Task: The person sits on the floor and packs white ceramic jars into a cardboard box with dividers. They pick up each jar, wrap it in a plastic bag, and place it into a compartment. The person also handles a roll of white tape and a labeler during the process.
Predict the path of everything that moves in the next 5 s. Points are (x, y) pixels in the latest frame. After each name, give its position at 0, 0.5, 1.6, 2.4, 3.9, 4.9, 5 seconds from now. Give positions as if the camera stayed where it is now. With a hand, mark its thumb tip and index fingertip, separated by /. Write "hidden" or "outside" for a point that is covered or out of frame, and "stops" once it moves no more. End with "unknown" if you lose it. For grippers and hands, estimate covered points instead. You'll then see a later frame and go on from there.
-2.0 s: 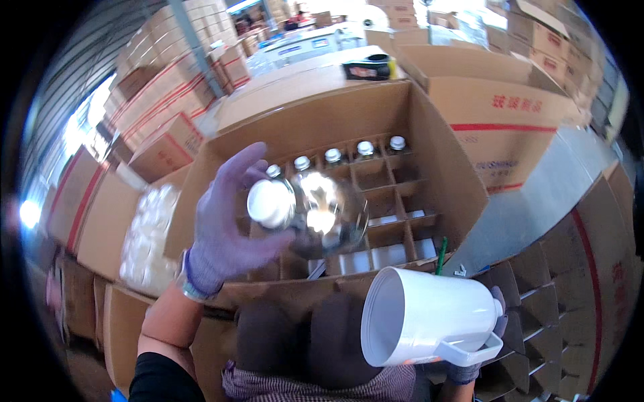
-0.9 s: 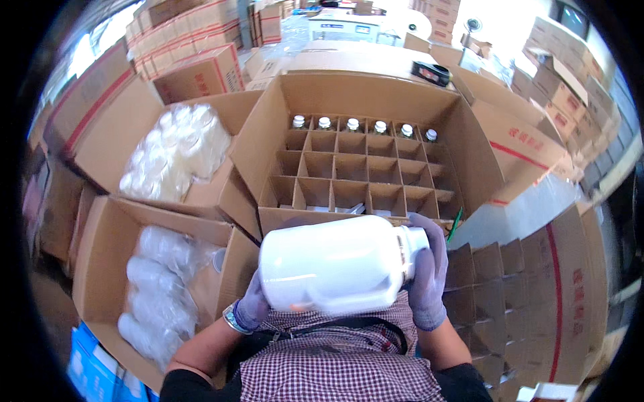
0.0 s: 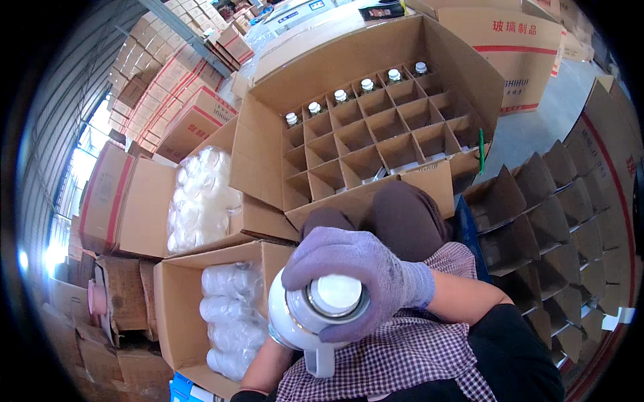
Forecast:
white thermos jug with handle: (314, 314) (266, 287) (347, 236) (358, 244) (346, 236) (353, 241) (353, 244)
white round base with black center: (378, 175) (378, 175) (340, 159) (356, 193) (292, 164) (337, 198) (337, 200)
left hand: (307, 292)/(309, 260) (249, 294)/(263, 275) (307, 226)/(311, 200) (334, 212)/(331, 207) (325, 203)/(283, 157) (313, 203)/(331, 196) (315, 205)/(332, 201)
right hand: (322, 334)/(291, 284) (298, 318)/(263, 303) (363, 148)/(360, 145) (369, 190)/(359, 190) (298, 179)/(300, 136) (349, 192)/(340, 192) (353, 193)/(343, 194)

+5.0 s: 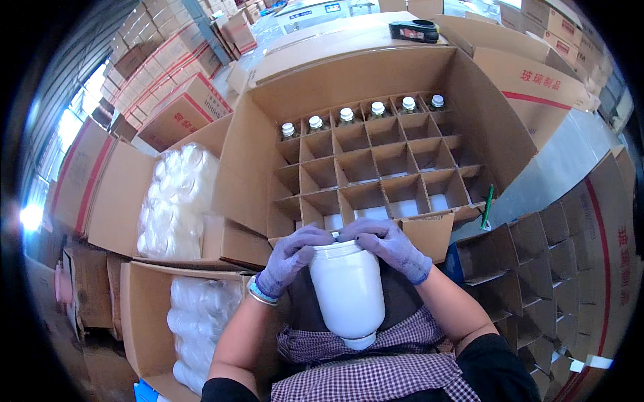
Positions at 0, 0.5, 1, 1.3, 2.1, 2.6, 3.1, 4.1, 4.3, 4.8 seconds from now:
white thermos jug with handle: (348, 293) (354, 308) (349, 308) (362, 364) (365, 354) (364, 357) (360, 328) (362, 277) (315, 317) (362, 337)
white round base with black center: (337, 245) (347, 266) (324, 278) (342, 299) (392, 352) (394, 369) (361, 308) (465, 234) (400, 300) (428, 315)
small white cup cap: hidden hidden (240, 307) (240, 307) (240, 307) (240, 307) (240, 307) (203, 308) (225, 344) (294, 365)
left hand: (314, 253)/(329, 244) (333, 296)/(343, 272) (333, 239)/(325, 221) (358, 318)/(366, 299) (337, 352)/(359, 314) (341, 356)/(355, 316) (348, 331)/(344, 296) (219, 306)/(189, 294) (250, 337)/(212, 304) (268, 313)/(279, 303)
right hand: (356, 242)/(344, 240) (363, 247)/(345, 256) (362, 299)/(339, 275) outside/(314, 384) (398, 379)/(345, 333) (396, 393)/(339, 365) (373, 346)/(339, 287) (445, 324)/(432, 173) (352, 344)/(384, 219) (423, 353)/(402, 257)

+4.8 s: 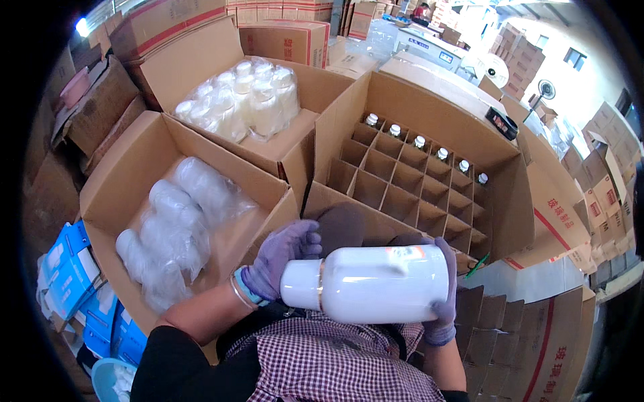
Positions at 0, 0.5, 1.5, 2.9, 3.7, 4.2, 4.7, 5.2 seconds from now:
white thermos jug with handle: (380, 284) (391, 272) (370, 256) (389, 251) (379, 287) (367, 254) (464, 243) (507, 378)
white round base with black center: (445, 282) (455, 275) (393, 231) (398, 228) (333, 297) (344, 251) hidden hidden
small white cup cap: (301, 283) (323, 259) (342, 289) (378, 289) hidden hidden (415, 274) outside
clear plastic bag: (184, 226) (184, 226) (206, 218) (415, 147) (381, 239) (376, 235) (450, 217) (499, 370)
left hand: (303, 227)/(314, 226) (334, 238)/(334, 224) (188, 203)/(193, 208) (388, 162)/(388, 157) (317, 281)/(320, 276) (319, 271)/(326, 259) (413, 270)/(421, 247) (409, 327)/(420, 320)
right hand: (440, 304)/(437, 241) (450, 293)/(443, 250) (392, 218)/(388, 203) (398, 194)/(446, 149) (405, 312)/(410, 308) (371, 305)/(374, 294) (387, 290)/(437, 273) outside

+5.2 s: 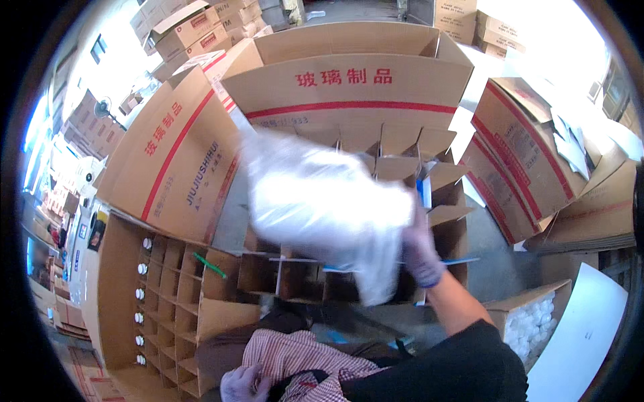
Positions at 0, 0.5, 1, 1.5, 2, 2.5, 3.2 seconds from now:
white thermos jug with handle: (322, 209) (429, 140) (475, 161) (461, 187) hidden hidden hidden
small white cup cap: (399, 206) (471, 149) (476, 167) (480, 181) hidden hidden hidden
clear plastic bag: (320, 211) (429, 134) (470, 149) (456, 187) hidden hidden hidden
left hand: (268, 379)/(259, 366) (225, 361)/(220, 352) (212, 374)/(209, 364) (213, 378)/(208, 368) outside outside outside
right hand: (390, 225)/(393, 191) (468, 154)/(475, 140) (493, 185)/(502, 172) (473, 187)/(481, 171) (404, 159)/(408, 152) (269, 251)/(262, 240) (222, 335)/(213, 328)

